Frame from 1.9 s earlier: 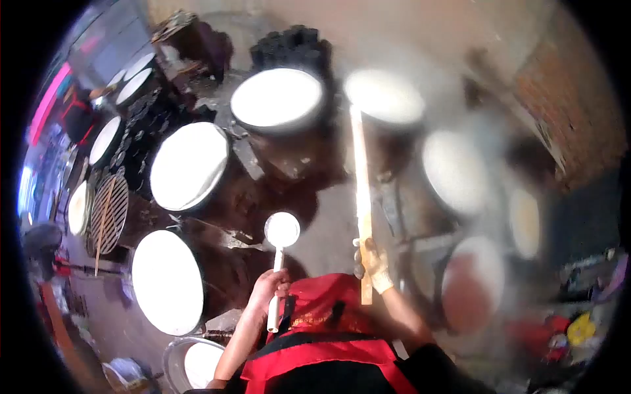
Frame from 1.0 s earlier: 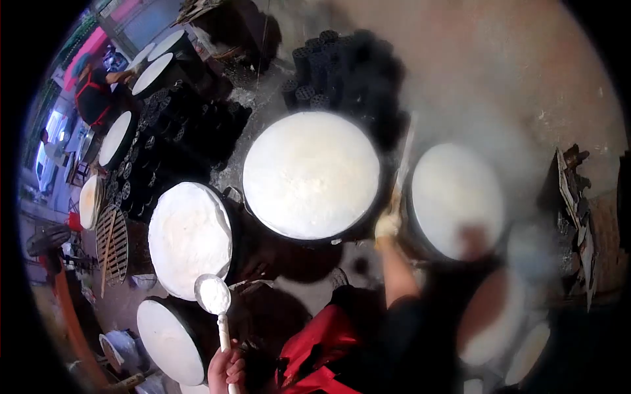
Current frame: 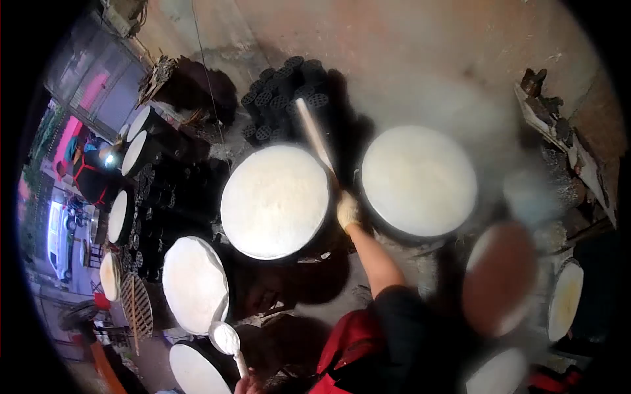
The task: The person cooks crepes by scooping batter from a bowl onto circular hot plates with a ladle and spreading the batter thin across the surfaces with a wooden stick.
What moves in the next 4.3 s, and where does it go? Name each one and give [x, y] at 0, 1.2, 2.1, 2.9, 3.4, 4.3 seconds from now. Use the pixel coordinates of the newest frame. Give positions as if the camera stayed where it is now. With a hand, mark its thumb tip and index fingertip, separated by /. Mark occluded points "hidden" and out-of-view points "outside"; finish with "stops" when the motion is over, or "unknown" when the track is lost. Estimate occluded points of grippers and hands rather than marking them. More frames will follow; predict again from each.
metal ladle with white handle: [238, 357] outside outside outside outside outside
long flat wooden stick: [325, 160] [195, 331] [84, 322] [129, 264] outside outside
large round thin crepe: [195, 286] [195, 286] [118, 320] [137, 306] stops
left hand: [242, 376]/[247, 381] outside outside outside outside outside
right hand: [342, 198]/[344, 196] [245, 329]/[230, 322] [90, 321]/[90, 315] [144, 281]/[147, 282] outside outside

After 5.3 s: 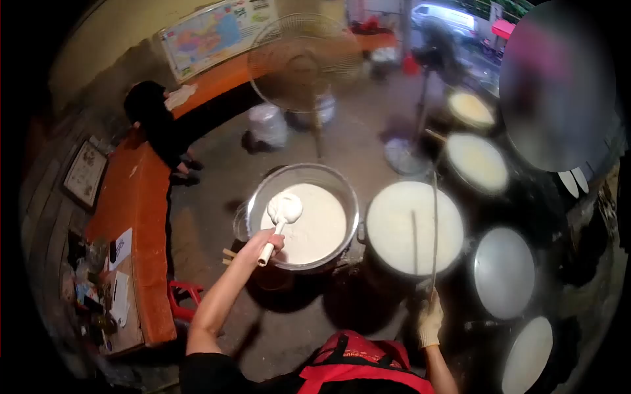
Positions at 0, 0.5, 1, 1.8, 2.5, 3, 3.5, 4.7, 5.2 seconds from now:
metal ladle with white handle: [277, 230] [463, 239] [554, 269] [547, 255] [469, 267] [458, 279] [465, 304] [461, 328] [465, 309]
long flat wooden stick: [435, 251] [519, 290] [542, 300] [526, 311] [523, 304] [514, 277] [518, 284] [525, 270] [513, 308]
left hand: [275, 228]/[280, 234] [454, 241]/[455, 245] [542, 277]/[544, 269] [528, 265]/[530, 264] [469, 282]/[465, 285] [461, 295]/[458, 296] [469, 317]/[467, 319] [465, 338]/[464, 339] [464, 323]/[463, 325]
right hand: [427, 303]/[436, 290] [502, 337]/[496, 334] [534, 323]/[536, 315] [515, 321]/[513, 318] [515, 311]/[508, 311] [511, 293]/[508, 292] [515, 308]/[514, 302] [529, 301]/[525, 297] [506, 333]/[509, 326]

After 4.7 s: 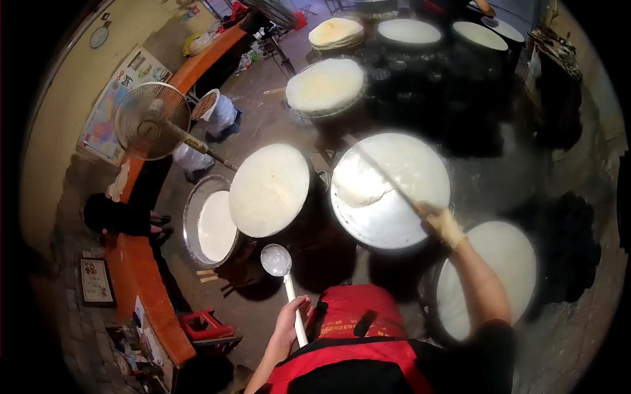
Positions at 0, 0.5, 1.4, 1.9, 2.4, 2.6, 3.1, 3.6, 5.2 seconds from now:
metal ladle with white handle: [289, 288] [288, 266] [227, 274] [243, 278] [267, 281] [274, 281] [303, 288] [305, 285] [287, 258]
long flat wooden stick: [396, 184] [402, 239] [324, 234] [321, 229] [349, 256] [383, 278] [415, 240] [390, 243] [375, 256]
left hand: [302, 298]/[304, 298] [293, 281]/[298, 283] [231, 287]/[237, 287] [247, 292]/[254, 293] [271, 296]/[278, 296] [278, 296]/[284, 298] [311, 304]/[314, 307] [308, 300]/[306, 303] [293, 264]/[286, 267]
right hand: [424, 224]/[421, 218] [402, 274]/[408, 262] [316, 247]/[322, 240] [324, 251]/[325, 246] [350, 283]/[351, 274] [384, 286]/[379, 285] [413, 269]/[413, 262] [385, 269]/[394, 259] [372, 289]/[379, 280]

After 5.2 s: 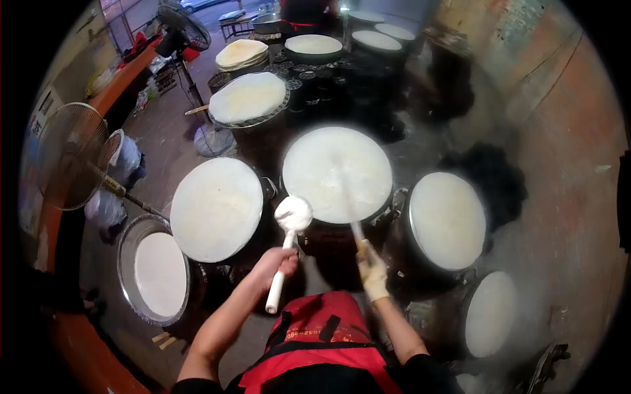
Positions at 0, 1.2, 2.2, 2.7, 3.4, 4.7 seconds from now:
metal ladle with white handle: [287, 246] [338, 240] [159, 191] [159, 182] [350, 192] [474, 201]
long flat wooden stick: [355, 225] [484, 181] [289, 51] [280, 100] [459, 226] [477, 265]
large round thin crepe: [448, 221] [506, 116] [242, 69] [248, 97] stops
left hand: [295, 251]/[291, 256] [336, 246]/[344, 246] [163, 194]/[164, 196] [163, 184]/[165, 186] [355, 199]/[351, 202] [475, 212]/[467, 210]
right hand: [365, 253]/[366, 244] [491, 193]/[488, 189] [275, 55]/[274, 59] [265, 111]/[263, 113] [449, 273]/[449, 271] [463, 285]/[469, 278]

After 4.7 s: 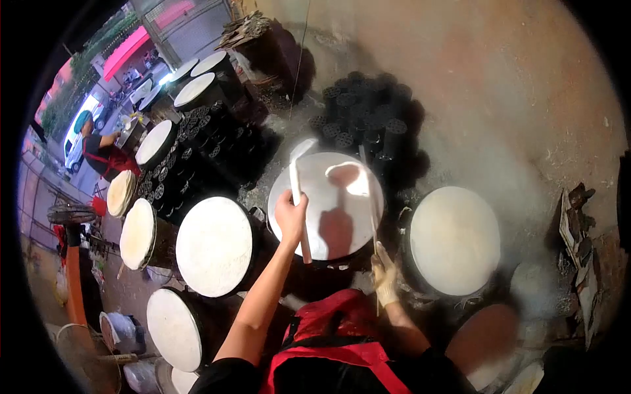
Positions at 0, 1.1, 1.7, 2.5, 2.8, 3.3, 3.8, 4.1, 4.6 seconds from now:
metal ladle with white handle: [296, 187] [246, 297] [287, 314] [288, 318] [291, 314] [264, 313] [225, 353] [228, 359] [252, 344]
long flat wooden stick: [374, 227] [339, 216] [362, 201] [356, 209] [345, 237] [336, 277] [263, 244] [301, 273] [340, 275]
left hand: [305, 196]/[298, 201] [255, 297]/[255, 300] [293, 310]/[295, 313] [295, 319]/[302, 319] [297, 314]/[303, 318] [269, 317]/[272, 319] [232, 359]/[233, 359] [233, 362]/[236, 363] [259, 349]/[261, 349]
right hand: [372, 258]/[376, 245] [351, 240]/[350, 229] [373, 218]/[367, 212] [380, 215]/[367, 211] [395, 251]/[381, 244] [367, 311]/[364, 296] [261, 263]/[264, 256] [303, 291]/[304, 284] [346, 300]/[347, 291]

